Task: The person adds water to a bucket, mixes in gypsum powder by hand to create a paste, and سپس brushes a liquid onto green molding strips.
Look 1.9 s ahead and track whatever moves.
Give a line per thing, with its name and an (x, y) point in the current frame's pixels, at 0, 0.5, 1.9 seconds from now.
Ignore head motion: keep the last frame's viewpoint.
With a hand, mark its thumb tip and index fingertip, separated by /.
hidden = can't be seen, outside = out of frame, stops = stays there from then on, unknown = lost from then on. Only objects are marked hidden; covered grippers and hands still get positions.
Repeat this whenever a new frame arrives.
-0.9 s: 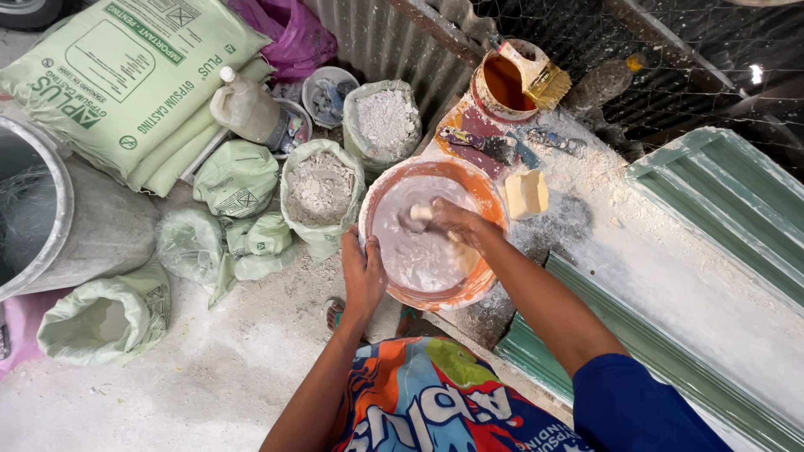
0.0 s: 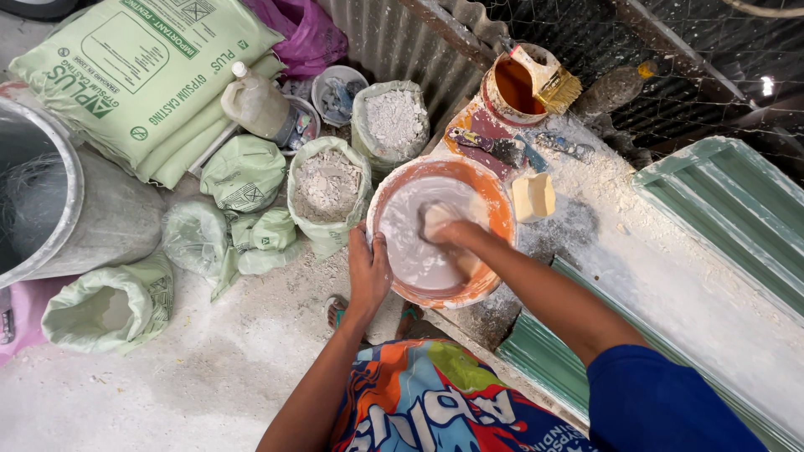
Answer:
right hand: (446, 218)/(438, 207) (404, 249)/(411, 249) (402, 260)/(406, 253)

